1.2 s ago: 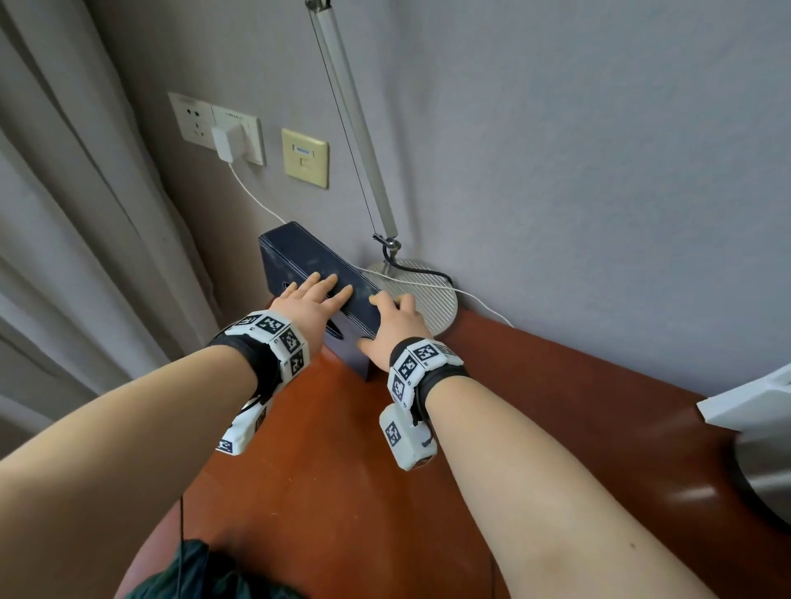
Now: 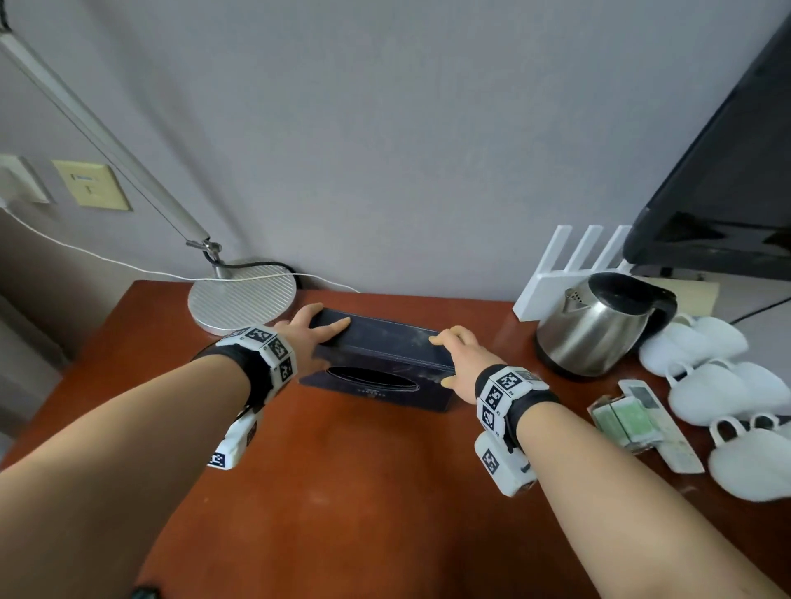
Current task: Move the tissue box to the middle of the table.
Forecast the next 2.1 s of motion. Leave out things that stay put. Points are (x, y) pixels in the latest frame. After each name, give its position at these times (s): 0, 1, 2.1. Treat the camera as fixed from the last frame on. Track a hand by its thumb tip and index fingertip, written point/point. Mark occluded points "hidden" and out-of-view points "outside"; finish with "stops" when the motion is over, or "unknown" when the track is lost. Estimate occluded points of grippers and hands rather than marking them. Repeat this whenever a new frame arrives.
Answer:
dark navy tissue box: (381, 359) (428, 318) (424, 319)
left hand: (328, 362)/(346, 316) (378, 316)/(377, 276) (387, 345)/(387, 302)
right hand: (444, 378)/(432, 340) (482, 320)/(487, 290) (476, 332)/(471, 311)

